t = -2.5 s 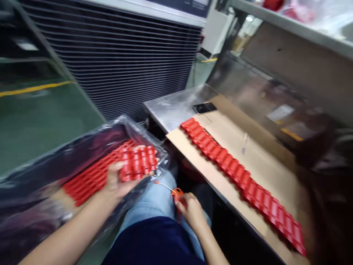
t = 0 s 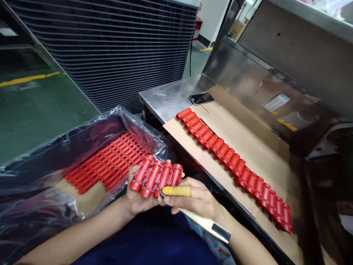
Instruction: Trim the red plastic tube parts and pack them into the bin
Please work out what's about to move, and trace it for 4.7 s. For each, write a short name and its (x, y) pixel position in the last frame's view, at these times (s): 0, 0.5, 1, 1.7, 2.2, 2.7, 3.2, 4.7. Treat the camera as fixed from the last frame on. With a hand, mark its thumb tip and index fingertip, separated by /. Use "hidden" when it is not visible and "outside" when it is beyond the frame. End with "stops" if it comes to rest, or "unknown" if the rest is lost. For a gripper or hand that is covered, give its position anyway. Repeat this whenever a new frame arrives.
bunch of red plastic tube parts: (156, 177) (157, 178) (158, 178) (158, 176) (158, 176) (159, 178) (160, 175) (161, 160)
cream-handled trimming knife: (197, 218) (198, 221) (198, 224) (207, 210) (200, 217) (204, 233) (208, 253) (193, 207)
left hand: (145, 166)/(170, 161) (147, 165)/(172, 160) (147, 164)/(173, 163) (146, 162)/(174, 157) (144, 165)/(172, 163) (146, 169)/(174, 165) (149, 165)/(173, 158) (147, 165)/(166, 146)

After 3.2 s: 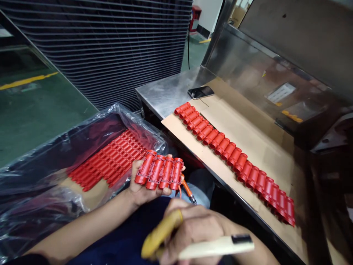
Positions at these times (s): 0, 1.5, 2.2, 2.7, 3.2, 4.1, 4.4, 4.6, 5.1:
bunch of red plastic tube parts: (159, 172) (158, 157) (157, 158) (158, 158) (160, 156) stops
cream-handled trimming knife: (207, 249) (191, 203) (189, 207) (185, 210) (187, 216) (192, 210) (190, 211) (186, 216) (197, 196)
left hand: (148, 162)/(172, 154) (144, 162)/(164, 142) (143, 165)/(164, 145) (147, 163)/(164, 141) (149, 161)/(163, 140) (150, 163)/(164, 139) (152, 164)/(163, 140) (152, 165)/(163, 142) (154, 162)/(163, 139)
right hand: (170, 260)/(168, 250) (171, 183)/(167, 174) (169, 185)/(166, 175) (168, 185)/(166, 174) (170, 188)/(168, 178) (172, 189)/(170, 180) (170, 189)/(168, 178) (168, 190)/(164, 180) (174, 182)/(171, 175)

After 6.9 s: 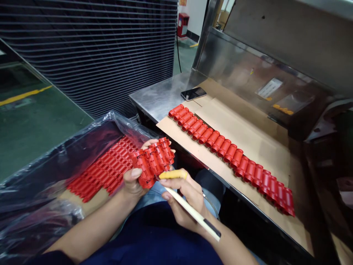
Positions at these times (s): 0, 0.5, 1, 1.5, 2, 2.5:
cream-handled trimming knife: (189, 209) (169, 220) (205, 199) (199, 210) (179, 215) (181, 214)
left hand: (141, 172)/(159, 144) (146, 167)/(152, 143) (138, 163)/(153, 139) (134, 163)/(153, 139) (134, 165)/(144, 139) unknown
right hand: (165, 194)/(162, 184) (159, 188)/(155, 179) (186, 178)/(184, 170) (175, 188)/(171, 179) (160, 191)/(157, 177) (160, 191)/(156, 179)

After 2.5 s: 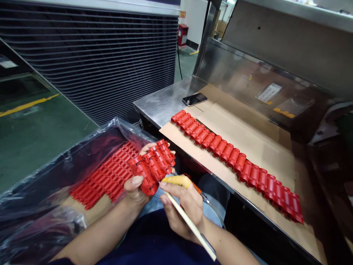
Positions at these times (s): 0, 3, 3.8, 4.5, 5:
cream-handled trimming knife: (187, 221) (185, 228) (195, 198) (197, 199) (189, 233)
right hand: (165, 197)/(162, 184) (167, 202)/(162, 190) (168, 190)/(164, 186) (168, 192)/(164, 188) (168, 200)/(160, 190)

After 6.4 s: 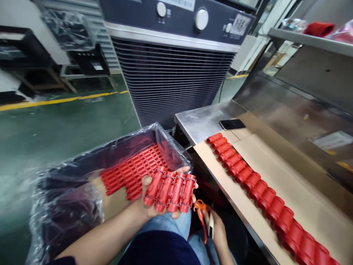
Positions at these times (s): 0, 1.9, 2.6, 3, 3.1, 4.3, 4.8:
bunch of red plastic tube parts: (221, 146) (221, 146) (221, 146) (221, 146) (221, 146) (214, 144) (207, 151)
cream-handled trimming knife: (211, 225) hidden hidden (265, 163) stops
orange air blow gun: (200, 210) (187, 212) (187, 212) (189, 211) (191, 210) (183, 227) (198, 235)

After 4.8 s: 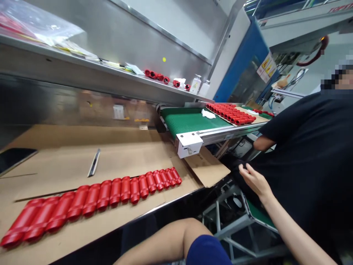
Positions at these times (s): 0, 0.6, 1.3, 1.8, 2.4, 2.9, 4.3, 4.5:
right hand: (240, 167)/(233, 172) outside outside outside unknown

